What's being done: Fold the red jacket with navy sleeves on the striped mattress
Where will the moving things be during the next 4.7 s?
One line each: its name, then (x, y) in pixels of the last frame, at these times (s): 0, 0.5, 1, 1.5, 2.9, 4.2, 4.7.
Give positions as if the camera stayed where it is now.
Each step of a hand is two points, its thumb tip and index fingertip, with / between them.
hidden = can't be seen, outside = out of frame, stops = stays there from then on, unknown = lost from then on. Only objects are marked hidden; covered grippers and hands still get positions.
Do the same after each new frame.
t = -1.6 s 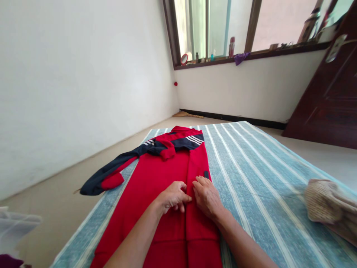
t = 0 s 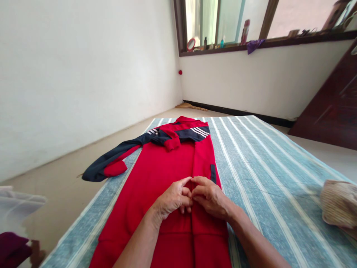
left hand: (192, 205)/(193, 178) (192, 205)/(192, 179) (194, 204)/(192, 179) (193, 205)/(193, 179) (197, 199)/(192, 178) (194, 196)/(193, 180) (193, 201)/(193, 180)
right hand: (195, 196)/(191, 202) (196, 198)/(194, 199) (198, 191)/(197, 197) (197, 195)/(194, 200) (199, 190)/(196, 196) (198, 194)/(196, 198) (199, 197)/(195, 199)

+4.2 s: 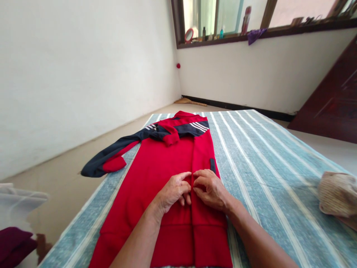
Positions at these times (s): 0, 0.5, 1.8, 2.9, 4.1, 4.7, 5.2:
left hand: (193, 189)/(192, 174) (192, 194)/(192, 174) (191, 197)/(192, 173) (195, 189)/(192, 174) stops
right hand: (197, 188)/(194, 191) (198, 190)/(194, 192) (196, 188)/(195, 193) (199, 185)/(196, 191) (198, 181)/(197, 184) stops

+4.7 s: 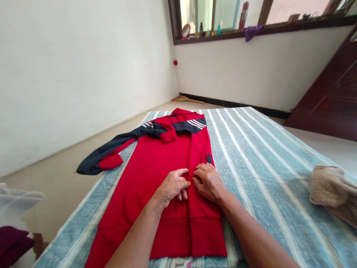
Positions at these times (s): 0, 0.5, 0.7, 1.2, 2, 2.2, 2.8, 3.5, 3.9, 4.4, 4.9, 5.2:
left hand: (191, 183)/(189, 171) (190, 184)/(189, 171) (190, 183)/(189, 171) (191, 184)/(189, 170) (191, 184)/(189, 171) (191, 184)/(189, 171) (190, 184)/(188, 171) (190, 184)/(188, 171) (190, 184)/(187, 171) (190, 187)/(185, 170) (198, 212)/(191, 193) (198, 217)/(192, 193)
right hand: (194, 177)/(194, 180) (194, 177)/(194, 181) (194, 177)/(194, 181) (194, 177)/(194, 181) (194, 177)/(194, 180) (194, 177)/(193, 180) (193, 178)/(194, 181) (193, 177)/(194, 180) (193, 177)/(192, 180) (194, 174)/(193, 179) (201, 201)/(198, 203) (202, 210)/(195, 209)

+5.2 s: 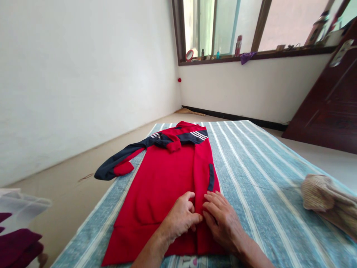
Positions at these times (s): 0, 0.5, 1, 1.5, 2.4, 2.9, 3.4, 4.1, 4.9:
left hand: (204, 216)/(197, 196) (195, 214)/(194, 195) (193, 214)/(193, 200) (192, 210)/(192, 203) (220, 179)/(210, 166) (214, 169)/(206, 162) unknown
right hand: (207, 210)/(201, 210) (204, 216)/(196, 209) (190, 233)/(193, 207) (184, 245)/(191, 210) (194, 227)/(189, 212) (190, 227)/(188, 212) (188, 230)/(189, 212) (183, 245)/(190, 213) (184, 237)/(190, 212)

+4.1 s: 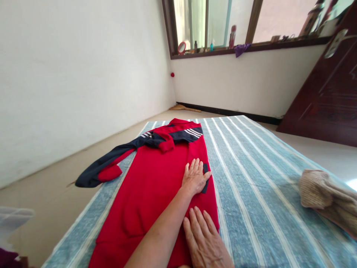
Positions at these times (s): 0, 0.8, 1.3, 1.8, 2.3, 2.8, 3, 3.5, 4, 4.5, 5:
red jacket with navy sleeves: (164, 176) (164, 176) (164, 176) (164, 176) (164, 176) (164, 165) stops
right hand: (176, 258)/(183, 221) (177, 250)/(184, 221) (175, 253)/(183, 220) (184, 238)/(181, 220) (187, 212)/(188, 194) (194, 149)/(189, 148) (190, 144)/(187, 142) stops

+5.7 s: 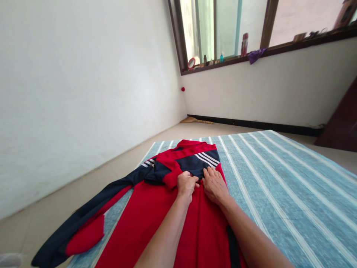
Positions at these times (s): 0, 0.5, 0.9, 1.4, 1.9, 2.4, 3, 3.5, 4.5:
red jacket with navy sleeves: (172, 208) (172, 209) (171, 208) (172, 209) (173, 207) (174, 203) (177, 199) (177, 200) (174, 204)
left hand: (197, 179)/(197, 177) (182, 185)/(183, 171) (165, 173)/(167, 171) (184, 180)/(192, 169) (194, 177)/(196, 178) (185, 158)/(188, 156) (181, 147)/(183, 148) (202, 156)/(200, 152) (186, 180)/(189, 173)
right hand: (204, 179)/(204, 170) (201, 179)/(203, 170) (197, 182)/(203, 171) (198, 182)/(203, 171) (200, 181)/(203, 173) (202, 180)/(202, 179) (202, 179)/(200, 176) (201, 180)/(196, 175) (201, 179)/(196, 175)

